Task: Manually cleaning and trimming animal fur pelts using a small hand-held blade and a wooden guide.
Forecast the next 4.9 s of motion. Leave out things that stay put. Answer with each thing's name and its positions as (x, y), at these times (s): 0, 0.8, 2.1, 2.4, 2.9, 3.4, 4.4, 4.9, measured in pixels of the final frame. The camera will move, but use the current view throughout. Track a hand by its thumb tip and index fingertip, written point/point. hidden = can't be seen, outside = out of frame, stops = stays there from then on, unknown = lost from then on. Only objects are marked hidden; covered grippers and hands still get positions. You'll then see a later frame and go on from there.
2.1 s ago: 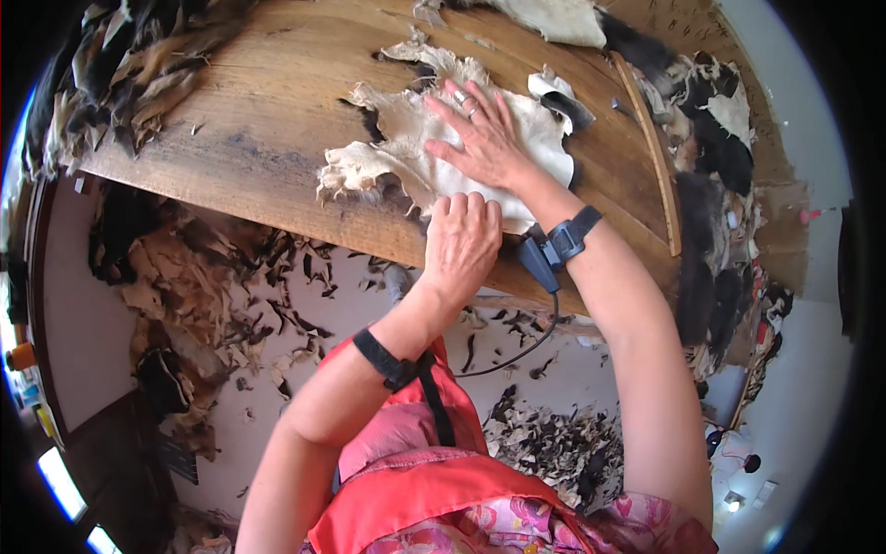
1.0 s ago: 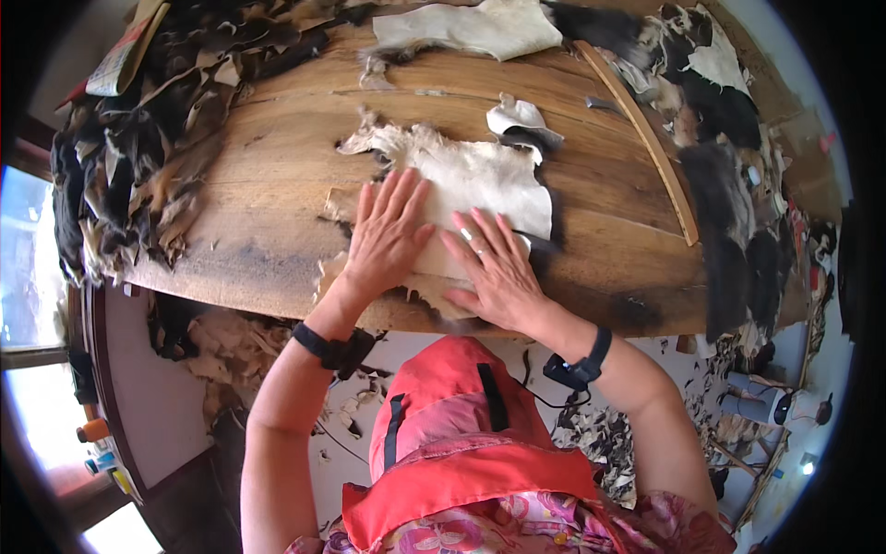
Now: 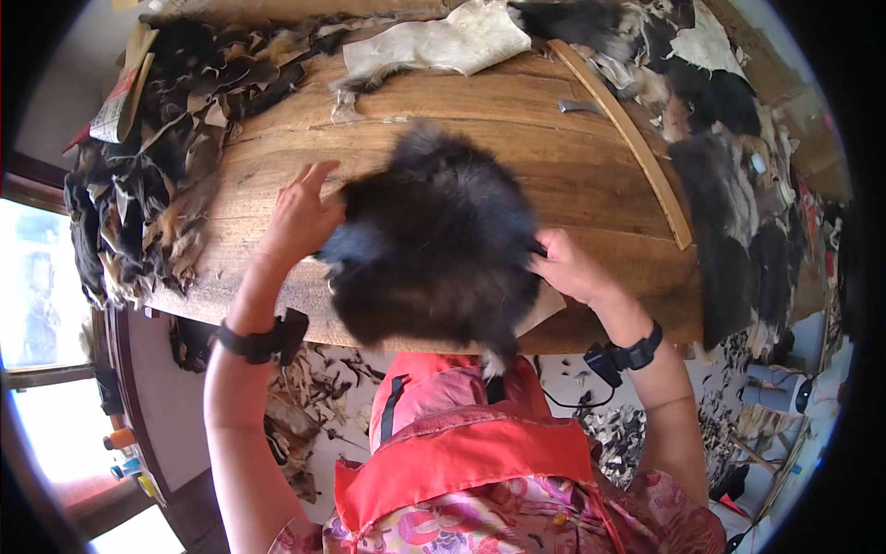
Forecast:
ragged dark-fur pelt with leg flap: (432, 242) (438, 245) (426, 117) (436, 171) (455, 184) (424, 200) (417, 206) (427, 189)
long wooden guide: (633, 136) (633, 136) (633, 136) (633, 136) (633, 136) (633, 136) (584, 141) (454, 222)
small metal blade: (581, 107) (581, 107) (581, 107) (581, 107) (581, 107) (570, 114) (643, 194) (545, 251)
left hand: (327, 202)/(331, 170) (377, 289)/(381, 274) (345, 153)/(361, 129) (362, 193)/(379, 168) (434, 169)/(432, 149) (381, 310)/(374, 300) (451, 251)/(419, 212) (442, 255)/(398, 207)
right hand: (519, 261)/(506, 250) (518, 233)/(519, 220) (544, 167)/(538, 161) (493, 212)/(496, 205) (519, 195)/(523, 192) (580, 118)/(572, 109) (625, 209)/(628, 179) (545, 277)/(525, 229)

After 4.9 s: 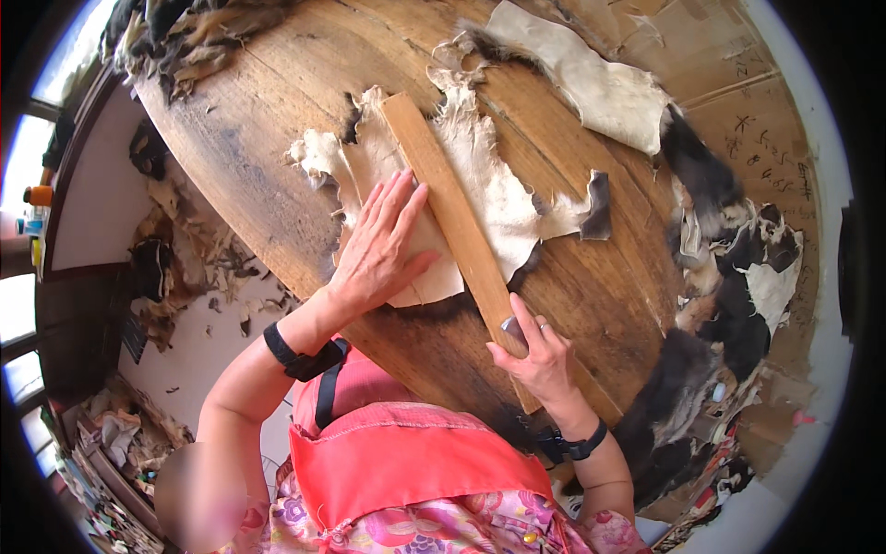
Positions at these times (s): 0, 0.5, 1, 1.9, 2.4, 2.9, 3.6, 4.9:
ragged dark-fur pelt with leg flap: (464, 187) (469, 187) (466, 176) (691, 181) stops
long wooden guide: (464, 242) (447, 211) (447, 211) (447, 211) (447, 211) (472, 210) (497, 209) (642, 330)
small metal blade: (515, 330) (531, 318) (477, 249) (423, 124) (385, 55) (408, 44) (548, 316) (638, 252)
small tapered dark-fur piece: hidden hidden hidden (379, 187) (343, 161) (277, 149) (303, 71) (301, 80)
left hand: (425, 255)/(425, 183) (434, 255)/(429, 186) (439, 307)/(442, 279) (419, 258)/(428, 245) (311, 216)/(342, 203) (195, 86)/(215, 75) (400, 110)/(394, 93) (544, 99)/(548, 92)
right hand: (495, 345)/(515, 296) (528, 329)/(543, 295) (465, 240)/(453, 238) (404, 144)/(405, 147) (368, 76)/(376, 94) (377, 57)/(382, 95) (517, 333)/(550, 325) (601, 249)/(597, 238)

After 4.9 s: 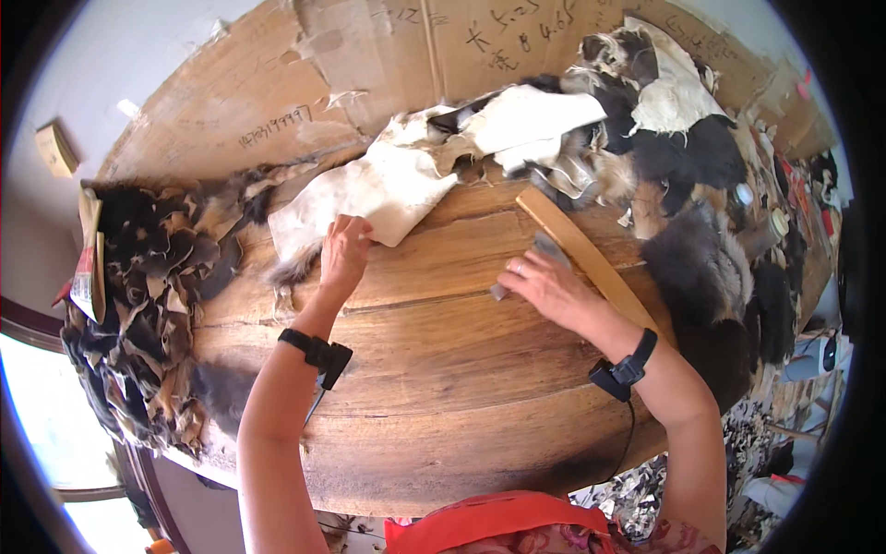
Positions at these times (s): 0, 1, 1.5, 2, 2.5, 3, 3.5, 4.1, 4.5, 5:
straight-edged white-backed pelt: (367, 197) (392, 358) (452, 384) (457, 467) (441, 461) (429, 445) (434, 446) (461, 436) (453, 401) (452, 404)
small tapered dark-fur piece: (228, 395) (228, 395) (228, 395) (228, 395) (228, 395) (228, 395) (228, 395) (228, 395) (240, 394) (279, 408)
left hand: (366, 239)/(363, 231) (300, 396)/(301, 390) (429, 404)/(411, 354) (443, 513)/(439, 460) (383, 437)/(366, 413) (353, 406)/(341, 422) (342, 383)/(335, 392) (397, 431)/(353, 385) (284, 397)/(270, 386) (216, 438)/(210, 423)
right hand: (515, 284)/(503, 283) (520, 310)/(545, 303) (476, 348)/(478, 302) (498, 494)/(508, 451) (499, 420)/(500, 393) (509, 393)/(503, 382) (510, 380)/(518, 372) (541, 373)/(551, 373) (530, 364)/(522, 337) (414, 401)/(413, 393)

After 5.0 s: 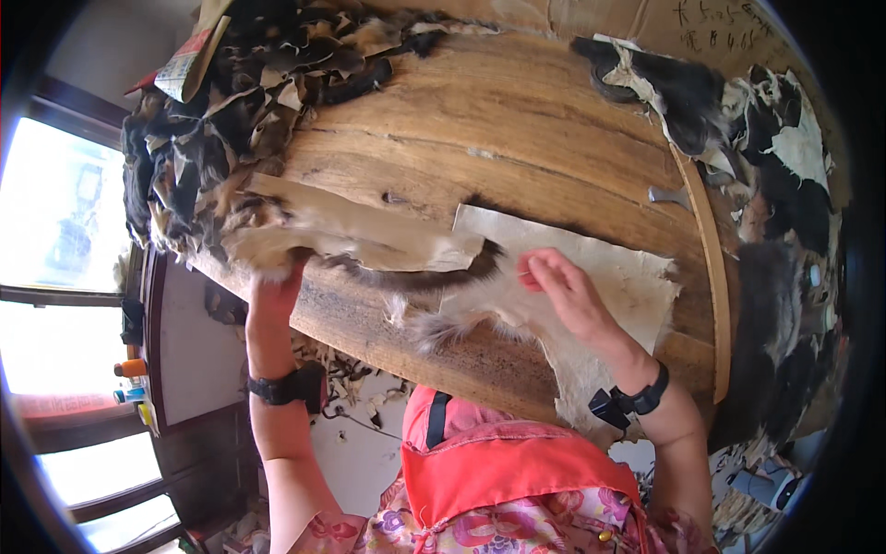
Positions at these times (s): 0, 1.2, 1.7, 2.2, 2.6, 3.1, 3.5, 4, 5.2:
small metal blade: (671, 197) (671, 197) (670, 203) (616, 162) (408, 202) (387, 233) (414, 227) (424, 218) (410, 248)
small tapered dark-fur piece: (360, 235) (382, 220) (390, 217) (375, 208) (375, 208) (386, 219) (382, 226) (377, 231) (384, 227)
left hand: (274, 243)/(274, 225) (411, 271)/(434, 226) (448, 282)/(459, 223) (424, 202)/(431, 179) (443, 232)/(444, 214) (426, 239)/(423, 229) (448, 235)/(445, 229) (457, 244)/(454, 228) (441, 249)/(441, 243)
right hand: (534, 264)/(527, 261) (458, 266)/(465, 283) (680, 205)/(672, 185) (619, 181)/(619, 166) (430, 206)/(436, 186) (476, 238)/(486, 231) (473, 229)/(481, 224) (467, 231)/(467, 226) (525, 432)/(537, 417)

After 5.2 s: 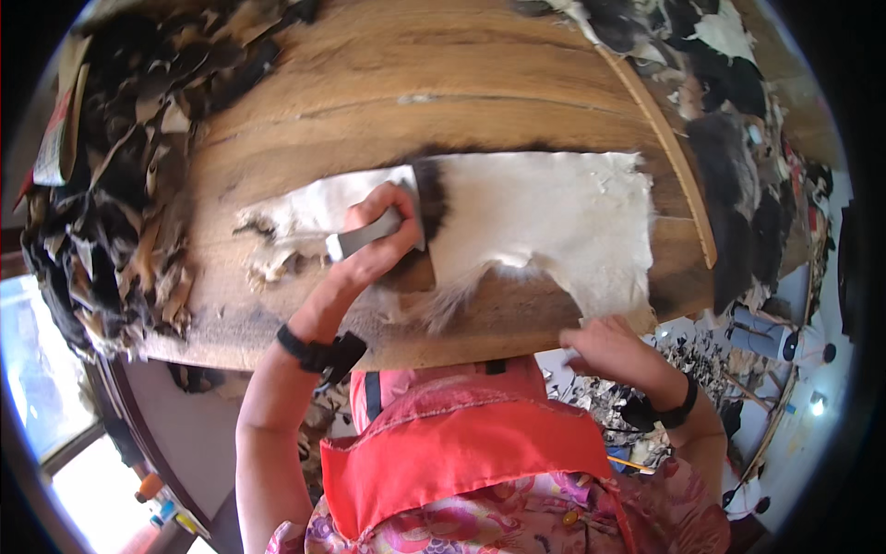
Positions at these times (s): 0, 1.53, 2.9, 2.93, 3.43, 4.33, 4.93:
small metal blade: (370, 233) (594, 107) stops
straight-edged white-backed pelt: (540, 222) (556, 220) (550, 224) (551, 224) (562, 219) (550, 223) (555, 223)
small tapered dark-fur piece: (332, 222) (340, 232) (342, 218) (342, 218) (354, 215) stops
needle with white thread: hidden hidden (418, 186) (417, 186) hidden hidden (442, 183)
left hand: (404, 221)/(402, 214) (388, 188)/(377, 188) (397, 189)/(424, 177) (396, 190)/(423, 177) (398, 171)/(410, 168) (402, 182)/(415, 177) (411, 180)/(423, 180)
right hand: (561, 365)/(565, 346) (466, 265)/(475, 239) (398, 215)/(428, 192) (399, 215)/(427, 192) (454, 231)/(473, 209) (643, 242)/(642, 227) (450, 185)/(451, 181)

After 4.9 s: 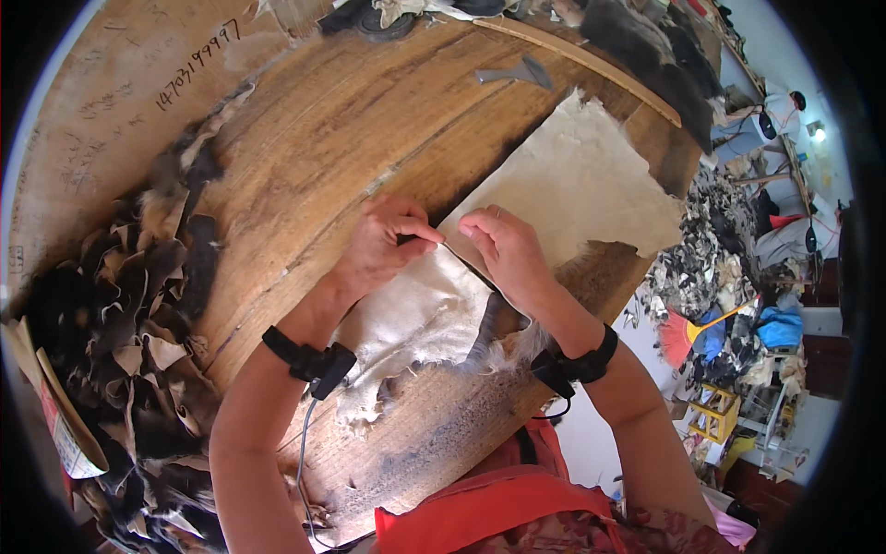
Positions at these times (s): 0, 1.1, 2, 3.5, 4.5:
needle with white thread: (460, 233) (436, 244) (599, 281) (429, 254) (432, 256)
right hand: (468, 230)/(465, 225) (448, 259)/(441, 246) (791, 282)/(785, 277) (450, 249)/(449, 241) (439, 280)/(439, 273)

